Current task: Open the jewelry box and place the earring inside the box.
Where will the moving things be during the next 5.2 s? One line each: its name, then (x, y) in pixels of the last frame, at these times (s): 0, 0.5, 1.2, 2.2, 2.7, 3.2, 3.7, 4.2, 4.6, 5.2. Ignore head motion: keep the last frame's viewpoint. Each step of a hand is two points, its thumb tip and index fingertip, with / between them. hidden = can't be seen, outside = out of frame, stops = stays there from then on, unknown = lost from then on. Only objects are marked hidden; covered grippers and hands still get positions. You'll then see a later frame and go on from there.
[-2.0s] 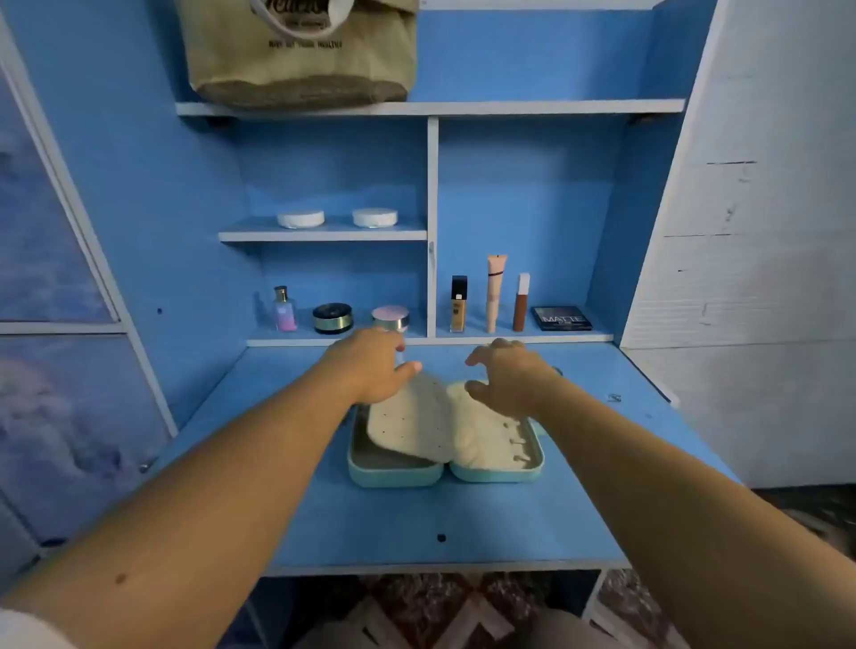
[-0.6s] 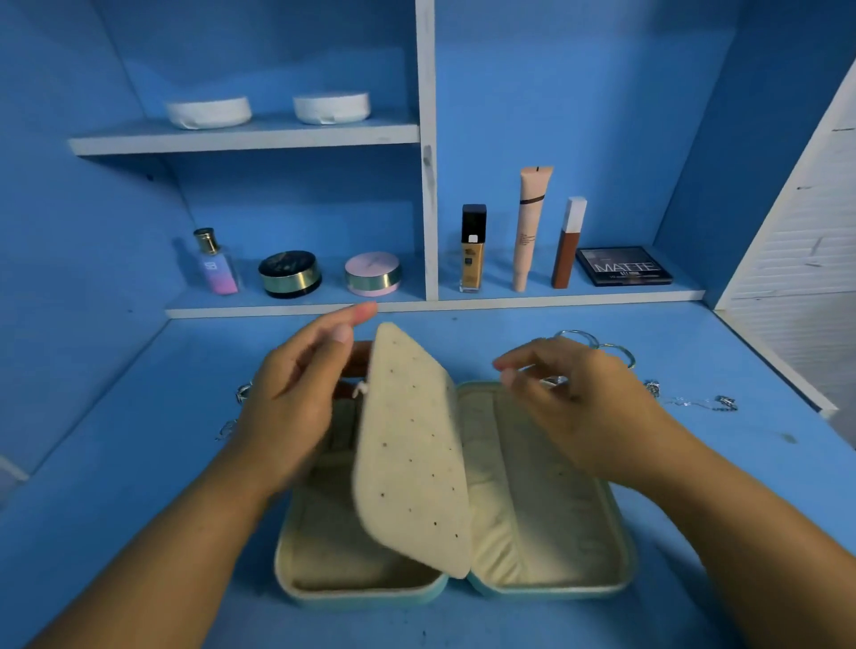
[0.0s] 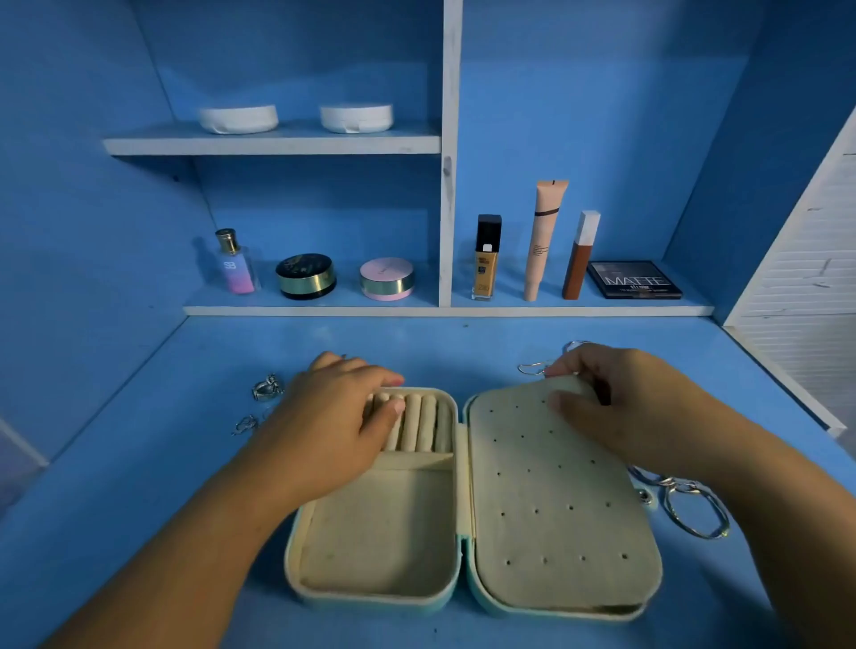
teal jewelry box with cream perforated flap: (464, 495) (461, 521) stops
small ornate gold earring: hidden (552, 371) (552, 371) (552, 371) hidden hidden hidden (534, 369) (504, 466) (504, 462)
left hand: (402, 397)/(406, 377) (401, 404)/(404, 407) (481, 472)/(473, 408) stops
right hand: (553, 390)/(545, 383) (587, 369)/(575, 376) (549, 385)/(538, 374) (559, 350)/(551, 353) (523, 361)/(517, 357) (536, 393)/(528, 377) (524, 389)/(531, 380) (538, 355)/(536, 360) (496, 450)/(506, 456) (521, 376)/(511, 368)

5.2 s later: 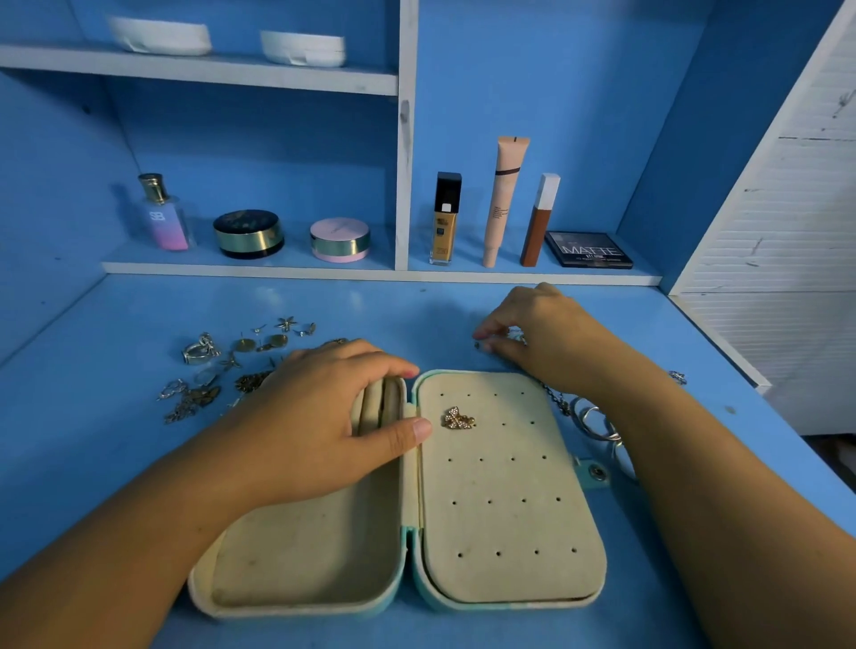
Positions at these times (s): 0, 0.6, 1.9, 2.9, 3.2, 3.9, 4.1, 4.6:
small ornate gold earring: (457, 419) (457, 419) hidden (464, 402) (460, 400) (452, 395) (454, 395) hidden
left hand: (433, 424)/(424, 368) (431, 423)/(423, 369) (486, 401)/(478, 393) (456, 402)/(477, 398) (474, 404)/(469, 403) (455, 391)/(473, 367) (462, 394)/(478, 382) (481, 396)/(473, 394)
right hand: (478, 337)/(468, 330) (476, 336)/(473, 338) (516, 358)/(507, 369) (508, 361)/(505, 370) (510, 362)/(503, 371) (508, 367)/(508, 380) (519, 366)/(513, 378) (519, 363)/(513, 372)

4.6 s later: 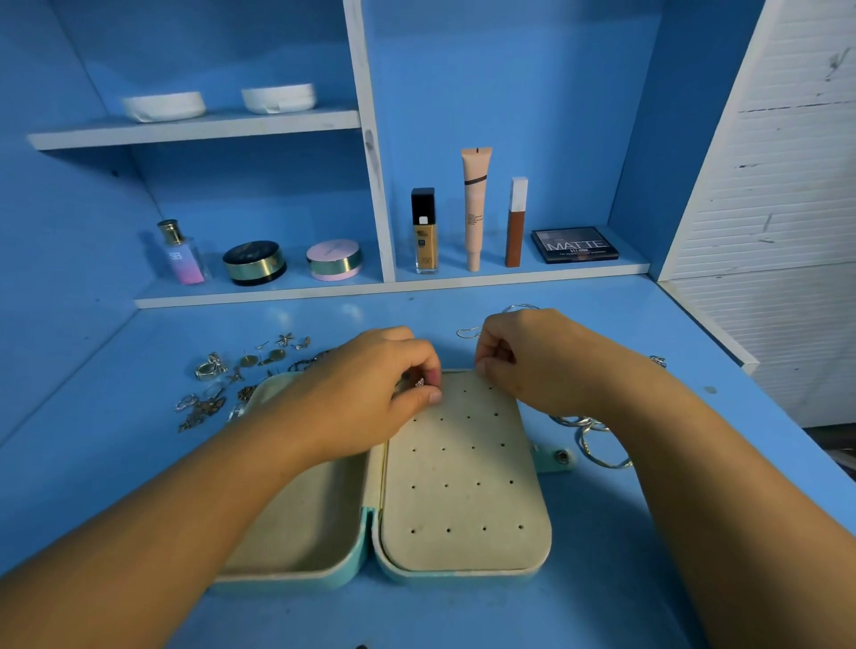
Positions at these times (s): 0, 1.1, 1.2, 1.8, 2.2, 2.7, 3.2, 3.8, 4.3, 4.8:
teal jewelry box with cream perforated flap: (379, 471) (381, 469) (381, 469) (383, 465) (378, 463) (358, 459) (360, 458) (365, 459) stops
small ornate gold earring: hidden hidden hidden (463, 352) (423, 324) (387, 314) (388, 314) hidden hidden hidden
left hand: (446, 390)/(439, 390) (470, 350)/(468, 348) (472, 350)/(468, 348) (465, 349)/(471, 321) (428, 327)/(446, 281) (387, 328)/(389, 318) (389, 323)/(397, 307) (395, 320)/(408, 301) (396, 318)/(404, 303) (395, 318)/(400, 308)
right hand: (485, 358)/(480, 367) (485, 311)/(482, 324) (485, 311)/(482, 324) (488, 296)/(485, 307) (456, 290)/(445, 300) (418, 314)/(407, 319) (418, 317)/(403, 320) (421, 311)/(406, 317) (417, 315)/(398, 321) (413, 320)/(400, 319)

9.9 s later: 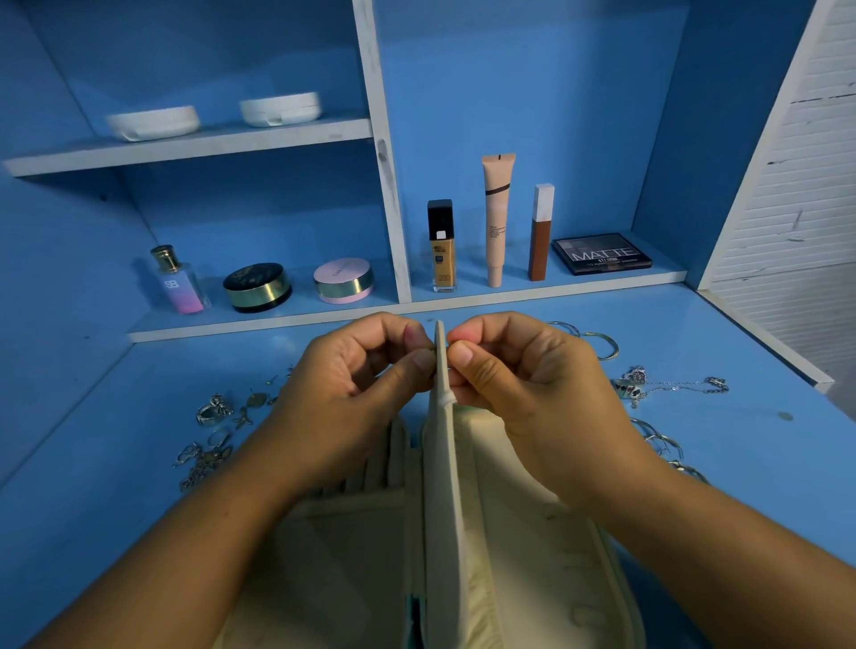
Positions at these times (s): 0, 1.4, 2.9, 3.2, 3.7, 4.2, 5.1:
left hand: (430, 355)/(443, 346) (438, 347)/(445, 341) (425, 338)/(439, 337) (425, 339)/(441, 341) (427, 338)/(442, 342) (426, 339)/(439, 337) (433, 342)/(444, 343)
right hand: (451, 351)/(446, 350) (451, 349)/(450, 347) (436, 362)/(431, 347) (435, 360)/(433, 346) (438, 354)/(428, 349) (447, 359)/(431, 348) (453, 349)/(438, 343)

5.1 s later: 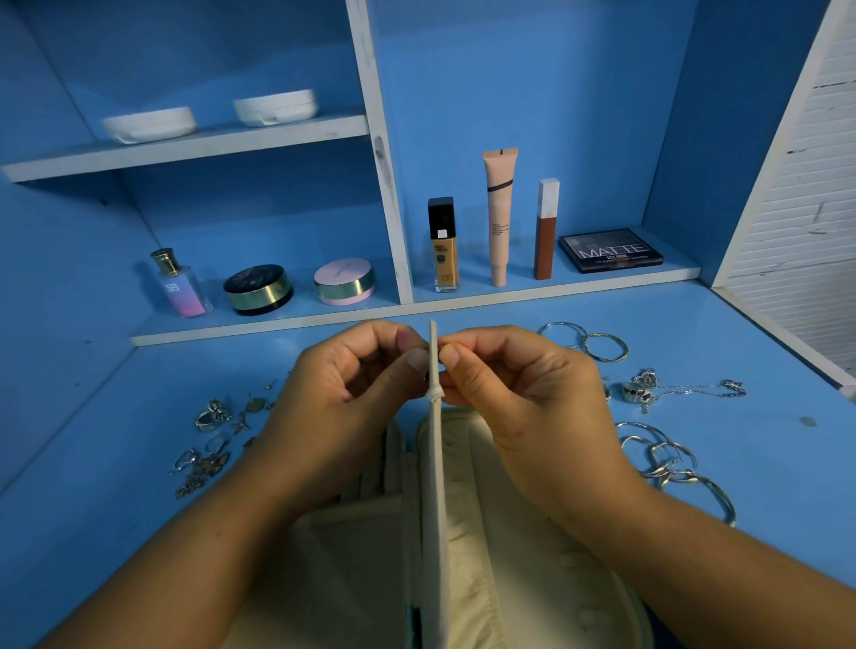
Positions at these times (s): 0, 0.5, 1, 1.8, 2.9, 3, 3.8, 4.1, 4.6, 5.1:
left hand: (429, 348)/(441, 348) (427, 349)/(444, 349) (418, 344)/(433, 344) (422, 346)/(438, 346) (419, 341)/(435, 335) (418, 342)/(437, 329) (421, 345)/(432, 345) stops
right hand: (448, 356)/(433, 349) (444, 356)/(426, 351) (443, 358)/(424, 340) (444, 365)/(428, 347) (435, 354)/(421, 347) (440, 352)/(430, 349) (492, 372)/(485, 372) (528, 364)/(516, 367) (514, 386)/(509, 387) (523, 388)/(523, 386)

